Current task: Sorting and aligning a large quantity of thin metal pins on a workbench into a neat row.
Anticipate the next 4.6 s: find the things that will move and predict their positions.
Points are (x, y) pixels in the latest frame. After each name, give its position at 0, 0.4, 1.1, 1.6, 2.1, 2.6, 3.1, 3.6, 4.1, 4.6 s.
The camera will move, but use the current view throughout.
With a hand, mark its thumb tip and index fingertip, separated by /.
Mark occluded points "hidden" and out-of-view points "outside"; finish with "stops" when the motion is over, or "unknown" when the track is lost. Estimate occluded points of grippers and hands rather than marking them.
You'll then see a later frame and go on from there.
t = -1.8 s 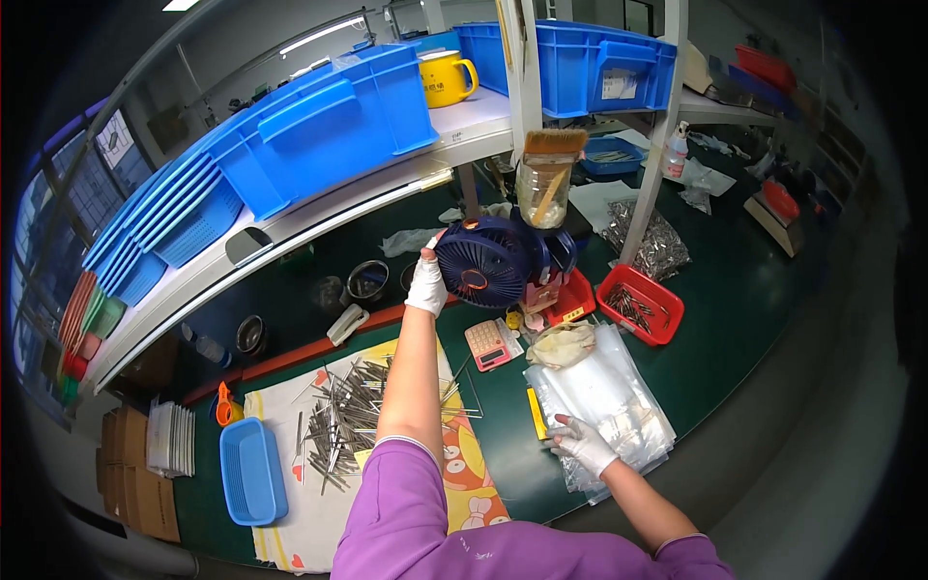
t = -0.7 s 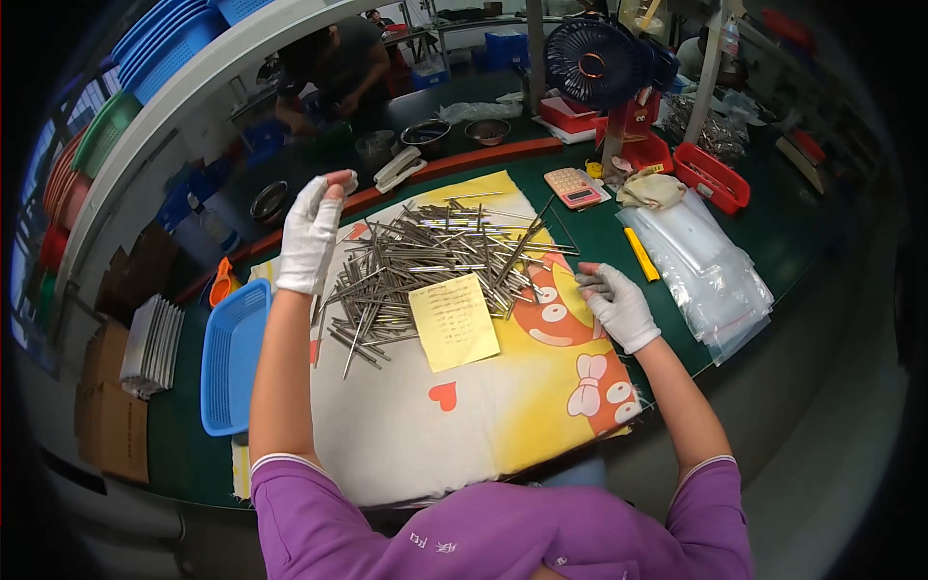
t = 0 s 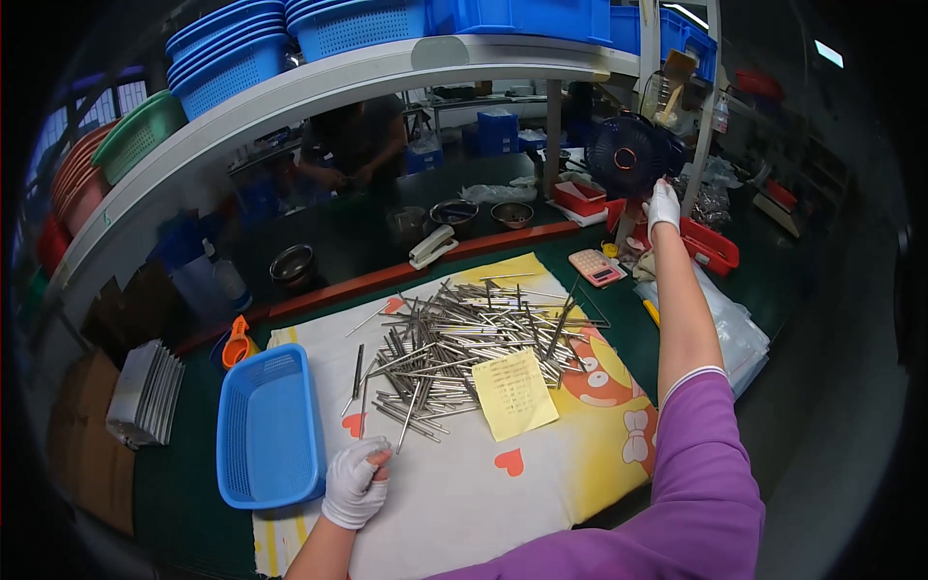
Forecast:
yellow paper note: (515, 394) (515, 394) (512, 391) (513, 388) (532, 336) (534, 335) (544, 320) (540, 320) stops
left hand: (379, 466)/(385, 452) (380, 468)/(386, 451) (380, 456)/(383, 441) (381, 450)/(380, 436) (415, 411)/(393, 366) (413, 400)/(404, 363) (428, 408)/(413, 361) (433, 394)/(426, 370) (420, 380)/(420, 367) (423, 386)/(416, 362)
right hand: (660, 175)/(657, 176) (658, 172)/(652, 173) (525, 361)/(534, 354) (526, 355)/(530, 352) (549, 321)/(548, 327) (551, 321)/(547, 326) (564, 310)/(559, 313) stops

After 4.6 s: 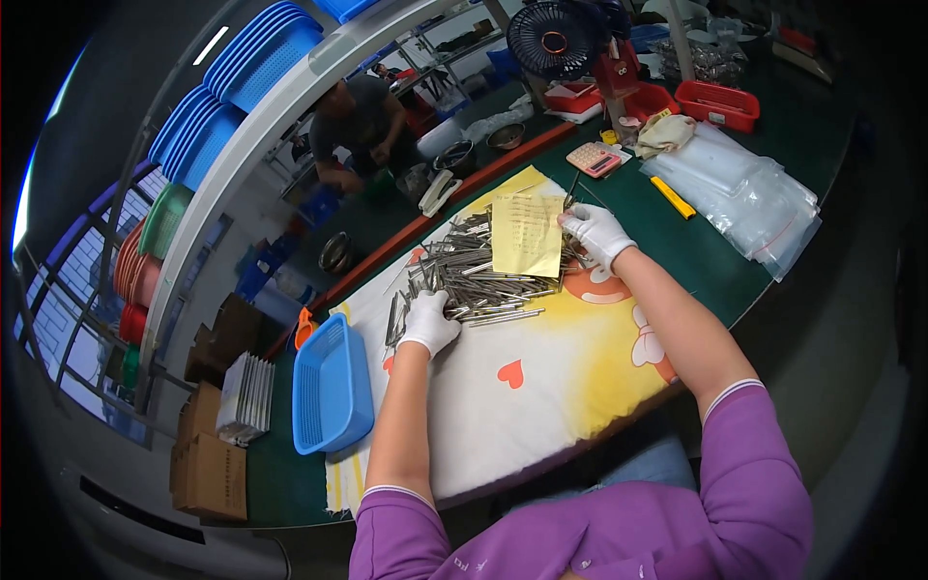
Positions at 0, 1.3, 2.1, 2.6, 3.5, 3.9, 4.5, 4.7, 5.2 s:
yellow paper note: (526, 236) (535, 233) (568, 204) (618, 217) stops
handful of metal pins: hidden (436, 290) (397, 287) (414, 288) (396, 286) (379, 309) (441, 311) (444, 309) (449, 325)
small bunch of metal pins: hidden hidden hidden hidden hidden (492, 279) (477, 302) (475, 301) (474, 310)
left hand: (453, 321)/(445, 300) (453, 323)/(448, 308) (410, 302)/(404, 294) (422, 297)/(415, 292) (410, 287)/(398, 270) (367, 284)/(364, 288) (456, 298)/(442, 280) (450, 293)/(435, 276) (442, 298)/(408, 284)
right hand: (557, 217)/(561, 222) (564, 214)/(566, 220) (598, 192)/(602, 195) (634, 183)/(646, 165) (430, 297)/(428, 289) (475, 261)/(476, 280) (481, 322)/(483, 310) (485, 322)/(480, 293) (477, 313)/(469, 283)

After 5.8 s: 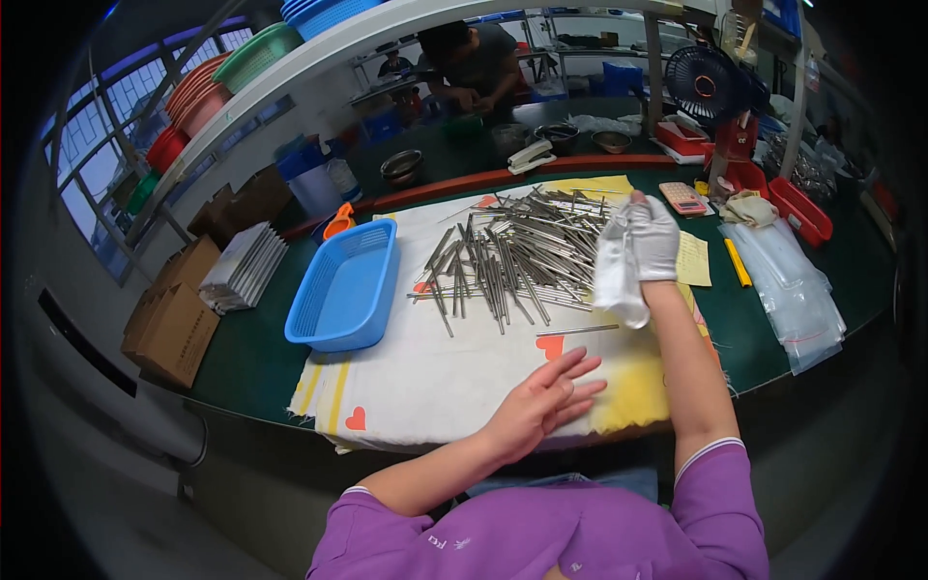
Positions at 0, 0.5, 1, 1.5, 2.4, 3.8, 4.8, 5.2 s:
batch of metal pins: hidden hidden hidden hidden (494, 276) (556, 264) (552, 308) (536, 327)
white work gloves: (618, 270) (391, 371) (267, 345) stops
left hand: (554, 358)/(553, 323) (396, 361)/(394, 348) (263, 335)/(229, 313) (482, 306)/(497, 275) (491, 289)/(490, 265) (587, 267)/(572, 245) (580, 313)/(571, 312) (537, 324)/(532, 318)
right hand: (620, 200)/(615, 212) (409, 399)/(389, 355) (592, 335)/(581, 314) (531, 323)/(534, 295) (512, 272)/(518, 266) (537, 305)/(543, 261) (526, 339)/(525, 334) (528, 353)/(533, 339)

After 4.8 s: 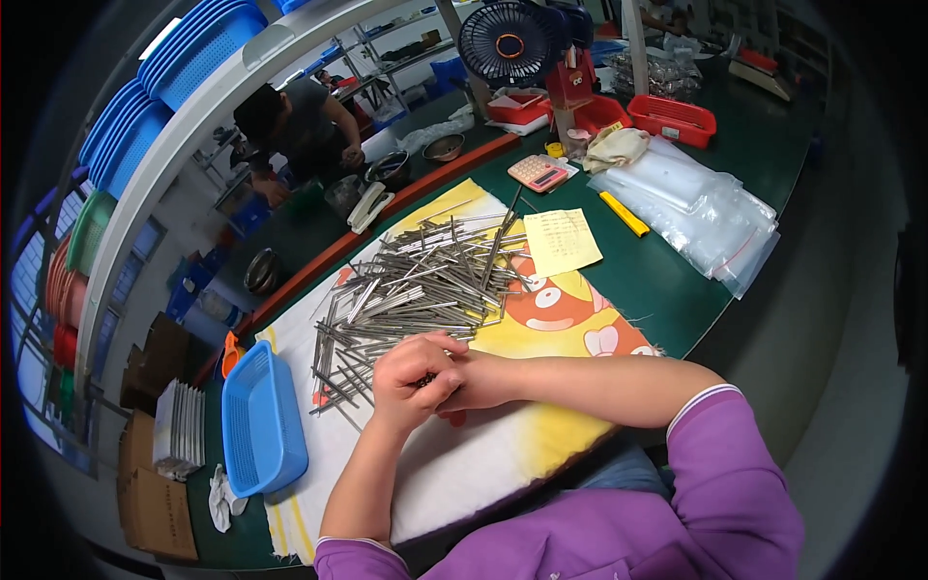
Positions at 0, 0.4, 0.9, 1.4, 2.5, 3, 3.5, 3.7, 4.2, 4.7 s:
batch of metal pins: (431, 380) (428, 401) (436, 414) (435, 412) (447, 407) (451, 405) (433, 411) (437, 423) stops
left hand: (461, 372)/(452, 375) (428, 397)/(420, 394) (449, 439)/(417, 384) (466, 459)/(400, 387) (465, 459)/(425, 403) (462, 440)/(417, 389) (460, 446)/(411, 390) (411, 420)/(377, 383) (381, 407)/(363, 370) (356, 402)/(378, 369)
right hand: (429, 410)/(427, 404) (442, 418)/(440, 401) (468, 434)/(436, 389) (444, 360)/(428, 355) (482, 367)/(472, 360) (470, 387)/(464, 378) (489, 430)/(458, 411) (516, 471)/(477, 428) (467, 336)/(452, 325) (454, 348)/(435, 351)

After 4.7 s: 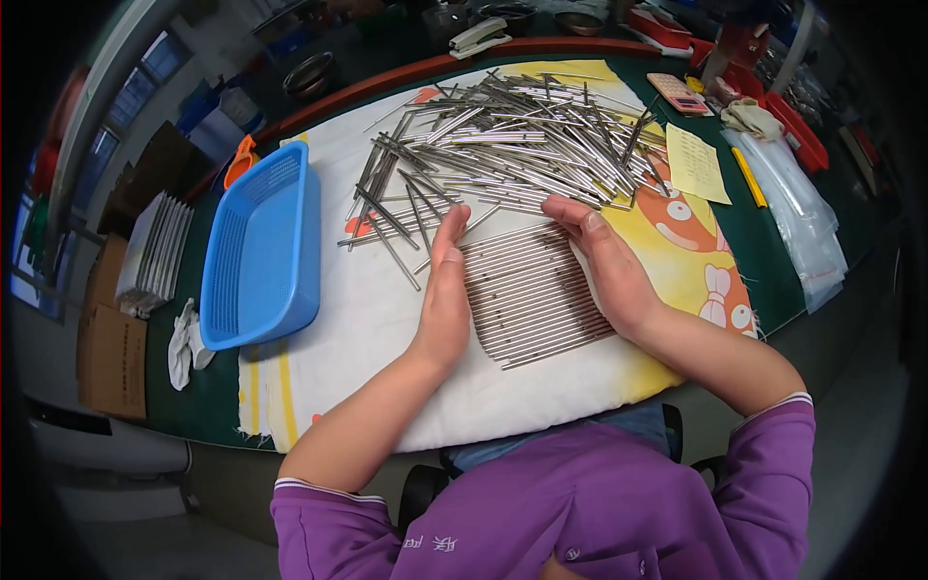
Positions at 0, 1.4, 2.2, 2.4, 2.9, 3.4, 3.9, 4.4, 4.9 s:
batch of metal pins: (531, 293) (526, 296) (534, 325) (536, 314) (525, 300) (530, 318) (518, 324) (523, 333) (537, 330)
left hand: (422, 241)/(454, 209) (489, 274)/(497, 226) (532, 392)/(518, 301) (517, 349)/(502, 261) (496, 301)/(482, 228) (501, 375)/(500, 285) (469, 289)/(478, 260) (480, 349)/(473, 337) (542, 416)/(542, 349)
right hand: (589, 214)/(544, 210) (577, 363)/(565, 350) (610, 386)/(602, 367) (608, 382)/(602, 361) (580, 370)/(572, 354) (604, 372)/(608, 345) (575, 406)/(574, 394) (586, 325)/(568, 312) (616, 389)/(580, 360)

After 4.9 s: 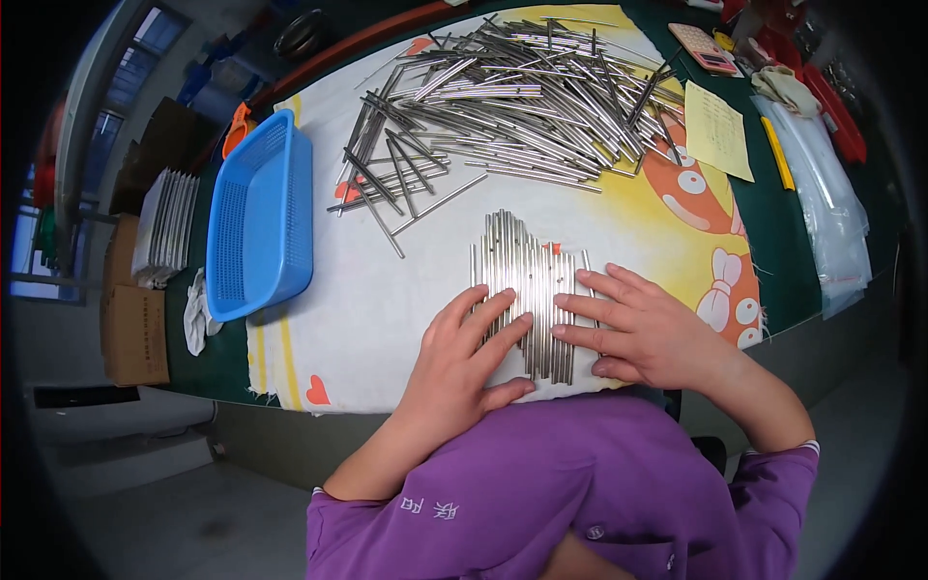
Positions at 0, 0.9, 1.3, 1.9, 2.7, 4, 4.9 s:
batch of metal pins: (528, 297) (486, 279) (483, 289) (500, 297) (509, 292) (510, 302) (510, 302)
few metal pins: hidden hidden hidden hidden hidden (422, 302) (370, 305)
left hand: (524, 386)/(526, 321) (432, 370)/(404, 321) (445, 372)/(420, 327) (452, 365)/(442, 328) (472, 346)/(445, 310) (457, 337)/(436, 301) (377, 298)/(390, 296)
right hand: (602, 369)/(564, 337) (446, 391)/(404, 310) (480, 384)/(441, 300) (509, 256)/(478, 227) (477, 221)/(478, 214) (399, 257)/(405, 243) (456, 235)/(450, 231)

